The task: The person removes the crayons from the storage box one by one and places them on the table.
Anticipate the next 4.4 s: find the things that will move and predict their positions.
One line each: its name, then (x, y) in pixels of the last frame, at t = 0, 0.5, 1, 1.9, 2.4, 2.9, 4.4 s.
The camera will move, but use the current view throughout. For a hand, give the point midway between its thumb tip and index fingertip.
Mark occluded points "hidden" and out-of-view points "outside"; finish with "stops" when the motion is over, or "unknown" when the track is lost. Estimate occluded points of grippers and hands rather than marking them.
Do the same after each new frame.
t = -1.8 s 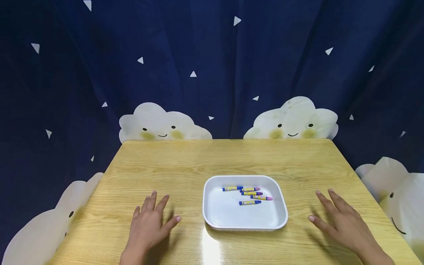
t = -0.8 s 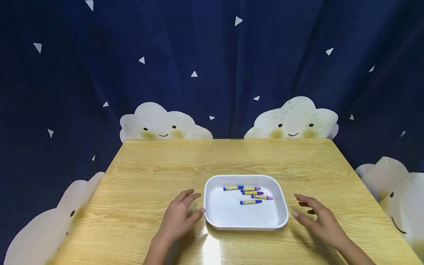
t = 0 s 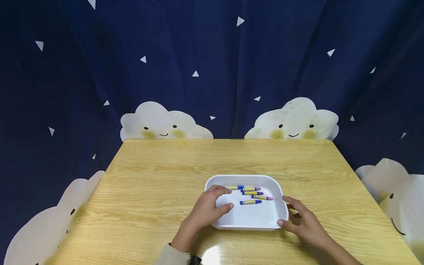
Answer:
dark blue crayon with yellow wrapper: (250, 202) (250, 202) (250, 202) (251, 202) (251, 202) (251, 203) (226, 194)
left hand: (234, 198) (247, 199) (251, 202) (251, 205) (250, 203) (252, 202) (226, 194)

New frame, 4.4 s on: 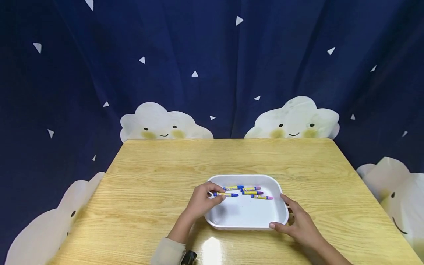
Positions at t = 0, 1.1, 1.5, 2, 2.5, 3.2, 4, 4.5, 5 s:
dark blue crayon with yellow wrapper: (226, 194) (195, 188) (189, 185) stops
left hand: (226, 195) (196, 189) (189, 186) (187, 183) (186, 184) (196, 181) (221, 182) (235, 185) (238, 189)

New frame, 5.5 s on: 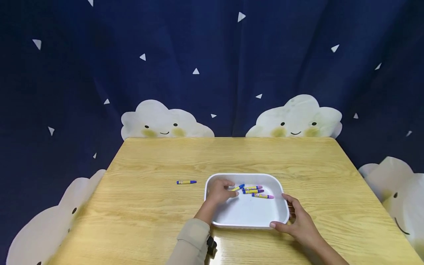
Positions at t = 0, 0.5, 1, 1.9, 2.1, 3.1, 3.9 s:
blue crayon with yellow wrapper: (235, 189) (235, 190) (238, 187) (237, 191) (233, 190) (202, 187) (181, 190)
left hand: (238, 189) (237, 192) (239, 190) (236, 192) (232, 191) (202, 188) (183, 191)

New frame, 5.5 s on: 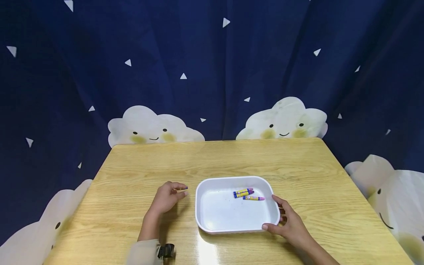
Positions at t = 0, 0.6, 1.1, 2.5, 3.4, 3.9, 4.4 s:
pink crayon with yellow wrapper: (254, 198) (254, 198) (254, 198) (254, 198) (253, 197) (244, 200) (228, 201)
left hand: (189, 191) (213, 188) (232, 187) (253, 200) (251, 198) (240, 199) (224, 201)

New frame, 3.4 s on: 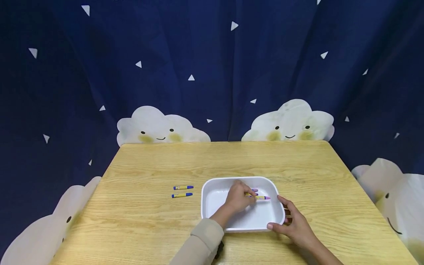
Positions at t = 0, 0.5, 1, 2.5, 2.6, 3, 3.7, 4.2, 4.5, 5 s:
pink crayon with yellow wrapper: (258, 197) (249, 200) (233, 201) (189, 200) (185, 199) (181, 202) stops
left hand: (256, 198) (246, 199) (230, 201) (186, 200) (182, 200) (179, 203) (178, 202) (178, 200) (183, 195) (201, 191)

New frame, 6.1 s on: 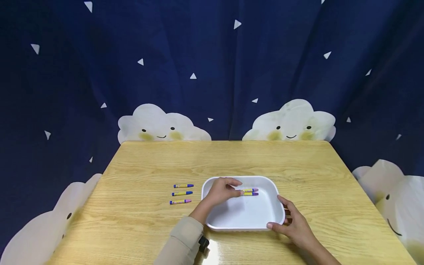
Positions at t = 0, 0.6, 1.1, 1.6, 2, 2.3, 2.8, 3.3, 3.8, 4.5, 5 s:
purple crayon with yellow wrapper: (248, 194) (248, 194) (247, 195) (247, 201) (251, 198) (246, 198) (235, 197) (224, 203) (213, 203) (197, 206) (184, 209)
left hand: (244, 188) (250, 194) (249, 198) (248, 202) (251, 200) (247, 199) (236, 198) (225, 204) (214, 205) (198, 208) (184, 210)

